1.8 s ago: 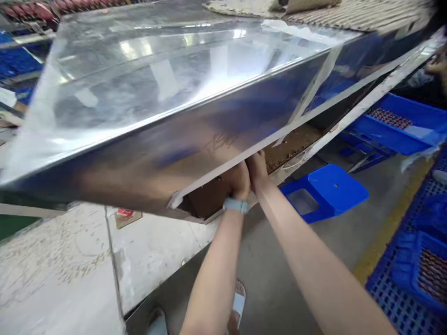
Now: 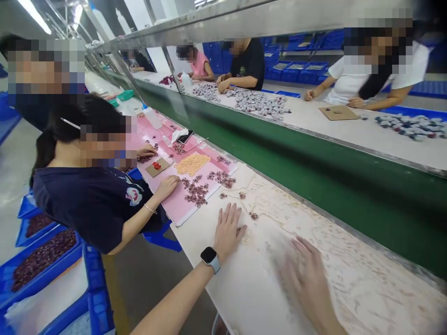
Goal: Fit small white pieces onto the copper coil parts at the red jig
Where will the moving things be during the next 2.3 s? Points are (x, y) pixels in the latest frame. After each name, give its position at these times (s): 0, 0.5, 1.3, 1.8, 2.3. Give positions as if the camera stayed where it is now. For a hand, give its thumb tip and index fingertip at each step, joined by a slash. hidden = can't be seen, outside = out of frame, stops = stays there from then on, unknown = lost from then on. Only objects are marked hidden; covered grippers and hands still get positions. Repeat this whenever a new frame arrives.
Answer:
handful of copper coil parts: (208, 188) (204, 183) (221, 199) (220, 194) (232, 207)
left hand: (245, 226)/(242, 209) (213, 194)/(205, 183) (224, 202)/(222, 191) (219, 196)/(224, 191) (238, 197)/(239, 196)
right hand: (263, 230)/(269, 216) (217, 184)/(217, 173) (232, 198)/(233, 189) (225, 195)/(227, 192) (240, 199)/(240, 197)

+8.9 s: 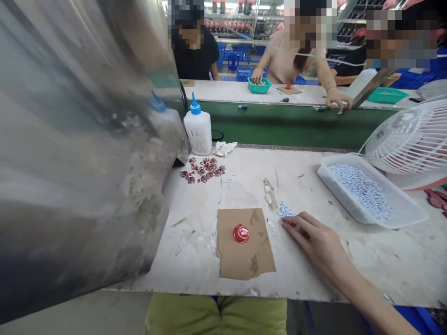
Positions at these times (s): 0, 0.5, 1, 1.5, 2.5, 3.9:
copper coil part: hidden hidden hidden (217, 271) (202, 291) (243, 286)
small white piece: hidden hidden (279, 234) (280, 230) (258, 232) (235, 253)
right hand: (288, 226)/(282, 224) (290, 231)/(283, 227) (288, 235)/(286, 237) (286, 237)/(284, 235) (260, 234)/(258, 234) (244, 260)/(233, 256)

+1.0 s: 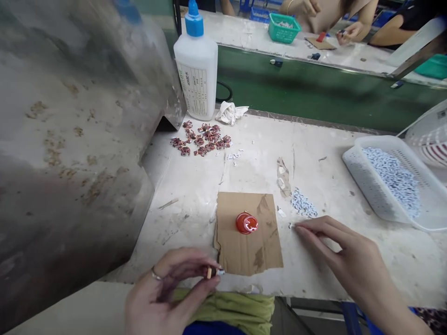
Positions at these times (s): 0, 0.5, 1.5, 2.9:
copper coil part: hidden (211, 254) (194, 277) (239, 272)
small white piece: (291, 226) (291, 222) (269, 225) (242, 258)
right hand: (305, 229)/(298, 229) (302, 231)/(295, 227) (272, 228)/(270, 229) (253, 266)/(241, 266)

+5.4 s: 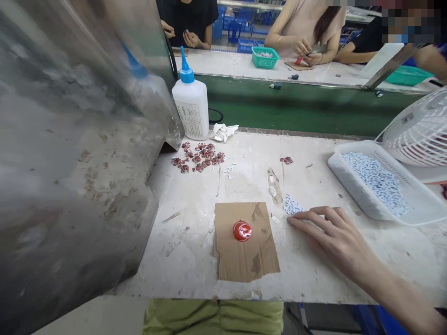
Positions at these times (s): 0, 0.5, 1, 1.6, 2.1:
copper coil part: hidden hidden (196, 290) (203, 274) (221, 274)
small white piece: hidden hidden (273, 236) (251, 232) (253, 240)
right hand: (312, 227)/(291, 219) (302, 240)/(296, 239) (279, 238)/(278, 239) (261, 234)/(252, 237) (264, 243)/(254, 244)

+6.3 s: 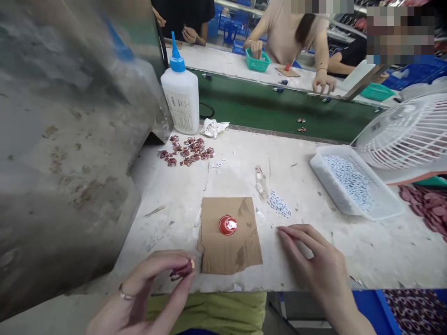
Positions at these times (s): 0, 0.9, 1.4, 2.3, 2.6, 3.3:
copper coil part: (184, 268) (193, 244) (195, 246) (188, 254) (190, 259) (219, 266)
small white piece: hidden hidden (259, 215) (235, 226) (240, 228) (226, 264)
left hand: (184, 271)/(184, 266) (194, 249)/(195, 240) (197, 248)/(198, 244) (185, 261)/(186, 253) (176, 268)/(194, 241) (217, 274)/(219, 264)
right hand: (288, 234)/(282, 234) (269, 224)/(268, 228) (267, 223)/(265, 222) (247, 228)/(238, 229) (248, 229)/(241, 232) (238, 266)/(223, 265)

